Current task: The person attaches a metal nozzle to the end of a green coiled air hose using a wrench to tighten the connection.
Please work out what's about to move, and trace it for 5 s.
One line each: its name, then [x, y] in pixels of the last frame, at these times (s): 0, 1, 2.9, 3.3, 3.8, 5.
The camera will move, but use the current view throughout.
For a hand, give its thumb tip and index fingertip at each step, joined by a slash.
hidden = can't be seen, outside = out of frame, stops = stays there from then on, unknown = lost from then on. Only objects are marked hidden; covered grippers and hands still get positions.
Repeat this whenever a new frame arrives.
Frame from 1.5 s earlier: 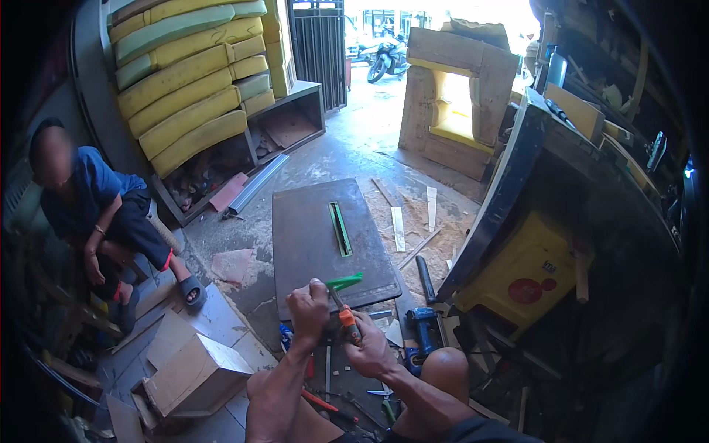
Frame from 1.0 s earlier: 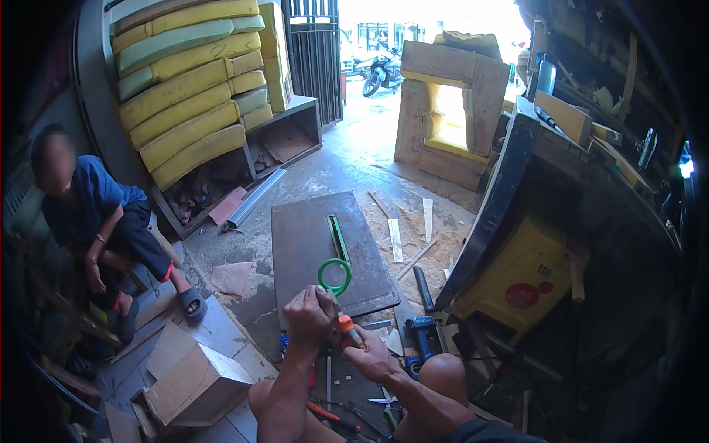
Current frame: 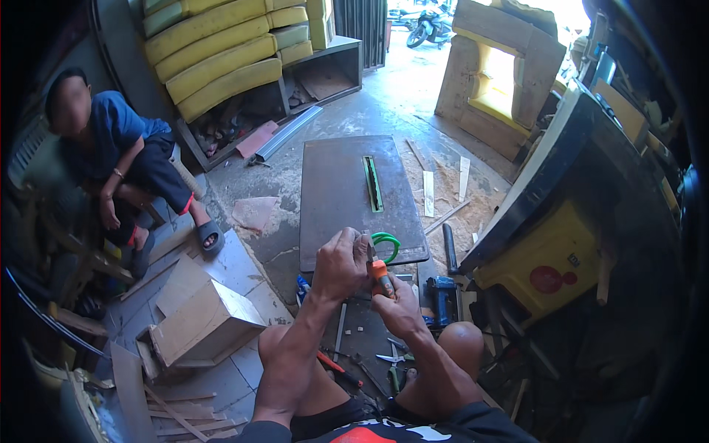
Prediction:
orange-handled pliers: [379, 270] [376, 270] [379, 269] [377, 271] [360, 262] [354, 254]
short green hose piece: [384, 246] [374, 226] [380, 242] [375, 230] [345, 222] [349, 215]
metal hose nozzle fitting: [363, 250] [353, 250] [347, 254] [345, 251] [325, 245] [330, 234]
left hand: [367, 236]/[356, 241] [351, 239]/[352, 251] [348, 235]/[349, 253] [349, 240]/[349, 248] [319, 233]/[333, 243] [327, 227]/[347, 238]
right hand: [376, 300]/[373, 288] [375, 298]/[369, 284] [378, 302]/[369, 284] [379, 301]/[370, 281] [368, 296]/[359, 278] [350, 286]/[348, 269]

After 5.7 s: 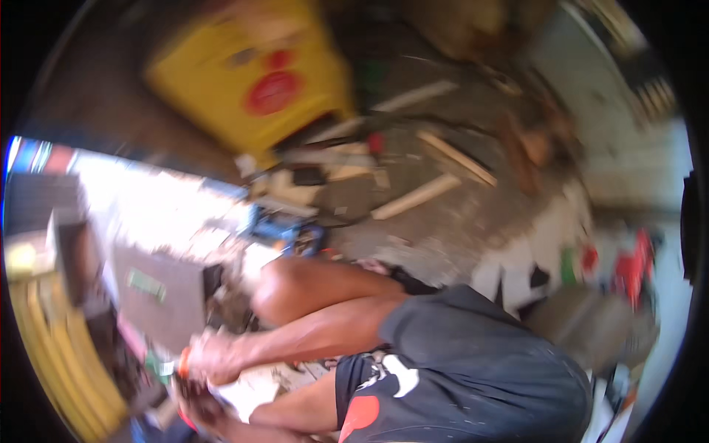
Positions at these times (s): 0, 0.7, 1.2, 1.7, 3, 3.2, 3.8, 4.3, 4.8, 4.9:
orange-handled pliers: [184, 362] [209, 353] [205, 360] [209, 366] [207, 353] [210, 357] [213, 359] [206, 373] [203, 380] [202, 378]
short green hose piece: [155, 363] [166, 361] [169, 361] [170, 364] [167, 356] [169, 354] [171, 359] [168, 362] [167, 352] [165, 352]
left hand: [177, 388]/[175, 371] [178, 373]/[182, 366] [178, 376]/[185, 365] [166, 381]/[196, 371] [167, 373]/[186, 366] [169, 372]/[188, 366] [167, 375]/[189, 370] [166, 382]/[183, 363] [166, 377]/[182, 360] [164, 379]/[180, 358]
right hand: [213, 375]/[204, 371] [232, 360]/[215, 351] [227, 368]/[222, 363] [233, 374]/[230, 374] [231, 362]/[220, 359] [232, 364]/[221, 361] [236, 369]/[231, 370] [238, 383]/[225, 380] stops

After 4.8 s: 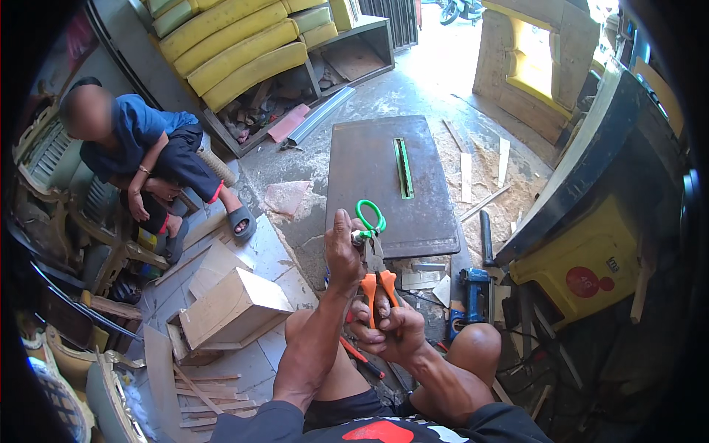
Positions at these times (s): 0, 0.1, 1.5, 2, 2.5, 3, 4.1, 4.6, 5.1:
orange-handled pliers: [378, 281] [377, 279] [443, 306] [435, 319] [466, 363] [492, 381] [497, 393] [469, 396] [477, 402]
short green hose piece: [370, 217] [373, 216] [394, 261] [394, 290] [393, 322] [381, 334] [448, 359] stops
left hand: [332, 212]/[361, 236] [333, 212]/[362, 232] [351, 251]/[356, 240] [389, 315]/[392, 306] [353, 335]/[347, 322] [280, 344]/[276, 330] [360, 252]/[361, 243] [568, 304]/[564, 285] [545, 383]/[550, 377]
right hand: [388, 327]/[385, 309] [390, 325]/[385, 309] [454, 329]/[440, 317] [458, 340]/[446, 319] [493, 387]/[483, 360] [518, 396]/[514, 384] [481, 396]/[490, 386] [466, 410]/[463, 406] outside

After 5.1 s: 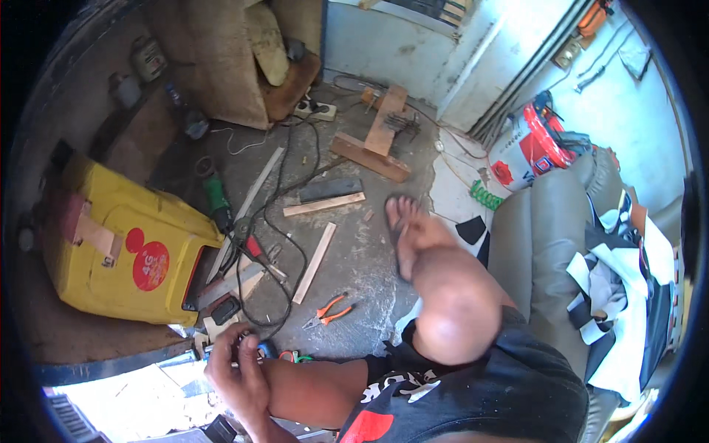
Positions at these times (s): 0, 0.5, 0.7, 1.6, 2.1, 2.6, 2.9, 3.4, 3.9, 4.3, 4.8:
metal hose nozzle fitting: hidden hidden hidden [399, 129] hidden hidden hidden hidden [408, 102] hidden hidden
long green coiled air hose: [486, 197] [486, 197] [505, 190] [476, 122] [480, 116] [473, 114] [475, 120] [472, 115] [487, 101] [474, 114] [484, 117]
left hand: [251, 338]/[242, 328] [253, 300]/[245, 292] [249, 291]/[237, 288] [410, 125]/[404, 128] [425, 121]/[420, 121] [413, 115]/[411, 121] [416, 119]/[414, 123] [436, 123]/[432, 126] [409, 94]/[410, 96] [403, 10]/[403, 1] outside
right hand: [405, 245]/[403, 222] [443, 172]/[444, 168] [449, 175]/[459, 167] [419, 121]/[415, 119] [443, 120]/[436, 117] [431, 114]/[425, 112] [434, 119]/[432, 121] [485, 91]/[475, 93] [439, 92]/[436, 99] [422, 103]/[419, 110] [432, 106]/[429, 112]

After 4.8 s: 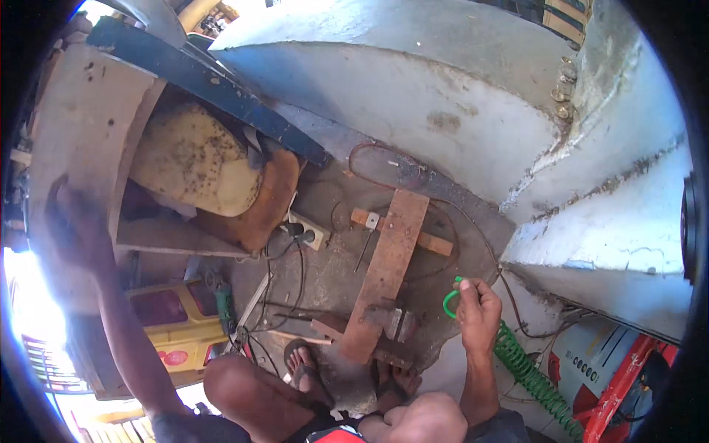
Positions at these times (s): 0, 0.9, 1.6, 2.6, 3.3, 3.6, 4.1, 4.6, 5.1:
metal hose nozzle fitting: hidden [353, 288] [376, 342] hidden [360, 355] [358, 358] [314, 322] [338, 339] [309, 357]
long green coiled air hose: [524, 371] [459, 375] [461, 435] [437, 435] [444, 438] outside [409, 384] outside [372, 435]
left hand: [63, 189]/[59, 174] [351, 261]/[370, 265] [393, 318]/[400, 324] [400, 327]/[402, 337] [382, 339]/[386, 342] [380, 364]/[385, 360] [326, 298]/[335, 302] [357, 343]/[359, 345] [319, 376]/[327, 369]
right hand: [465, 282]/[456, 290] [375, 293]/[379, 276] [400, 347]/[402, 337] [407, 355]/[405, 341] [386, 359]/[401, 344] [380, 373]/[404, 348] [434, 373]/[439, 362] [370, 363]/[375, 353] [410, 372]/[415, 358]

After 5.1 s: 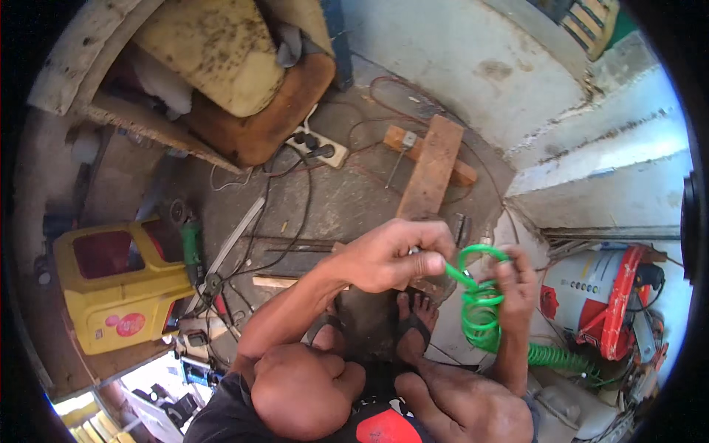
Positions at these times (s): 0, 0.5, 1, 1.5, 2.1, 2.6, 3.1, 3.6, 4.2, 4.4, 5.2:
metal hose nozzle fitting: [417, 251] hidden hidden hidden [357, 248] hidden hidden hidden hidden hidden [408, 258]
long green coiled air hose: [493, 338] [488, 337] [495, 334] [489, 340] [494, 309] [511, 319] [520, 339] [525, 351] [509, 349] [509, 345] [510, 331]
left hand: [446, 268]/[437, 266] [379, 256]/[383, 242] [388, 228]/[403, 211] [418, 213]/[414, 206] [375, 224]/[382, 220] [400, 263]/[412, 256] [390, 274]/[405, 263] [379, 293]/[397, 290] [378, 327]/[390, 321] [384, 328]/[395, 320] [411, 263]/[416, 251]
right hand: [500, 264]/[497, 252] [490, 270]/[479, 257] [449, 284]/[456, 247] [407, 294]/[412, 285] [402, 282]/[412, 277] [431, 258]/[443, 256] [417, 276]/[430, 274] [404, 315]/[416, 302] [420, 308]/[413, 302] [426, 304]/[420, 303] [437, 258]/[439, 251]

